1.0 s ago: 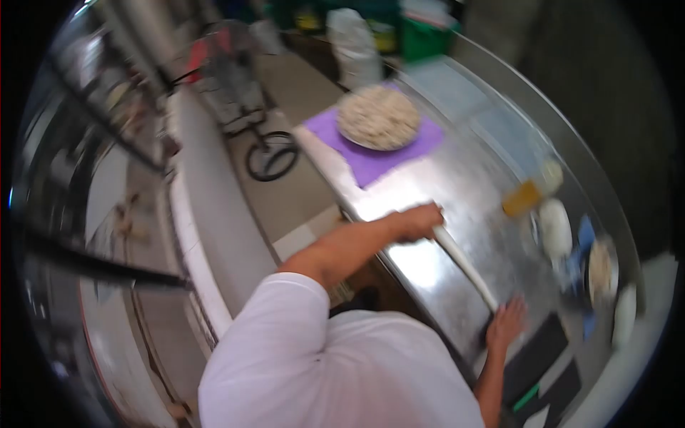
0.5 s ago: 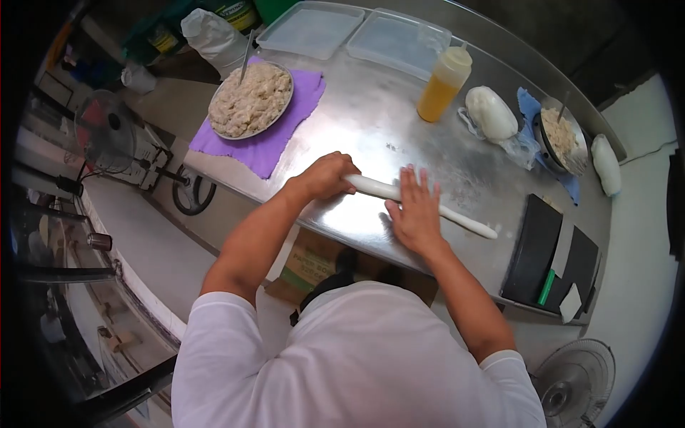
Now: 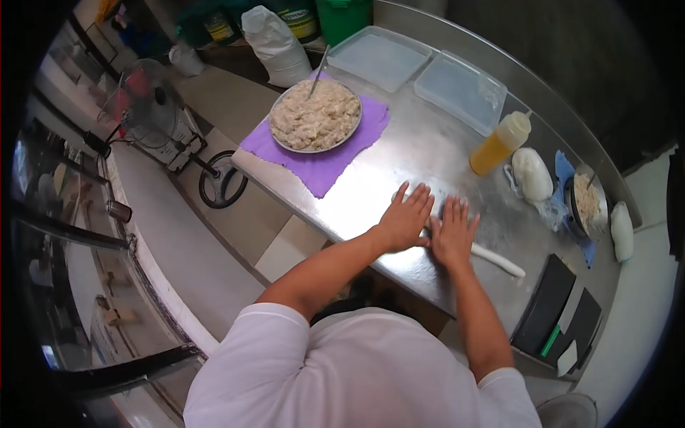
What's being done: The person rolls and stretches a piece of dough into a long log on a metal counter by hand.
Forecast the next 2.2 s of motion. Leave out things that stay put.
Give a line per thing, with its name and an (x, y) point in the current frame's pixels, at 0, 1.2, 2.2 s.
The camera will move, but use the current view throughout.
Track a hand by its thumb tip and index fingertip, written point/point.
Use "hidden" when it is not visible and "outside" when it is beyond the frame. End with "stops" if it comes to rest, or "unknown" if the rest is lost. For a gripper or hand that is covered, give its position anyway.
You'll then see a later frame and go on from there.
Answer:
long white dough log: (472, 249) (443, 235) (443, 235)
left hand: (429, 244)/(430, 197) (232, 146)/(234, 140) (228, 99)/(232, 99)
right hand: (432, 216)/(452, 196) (279, 181)/(283, 175) (212, 120)/(221, 119)

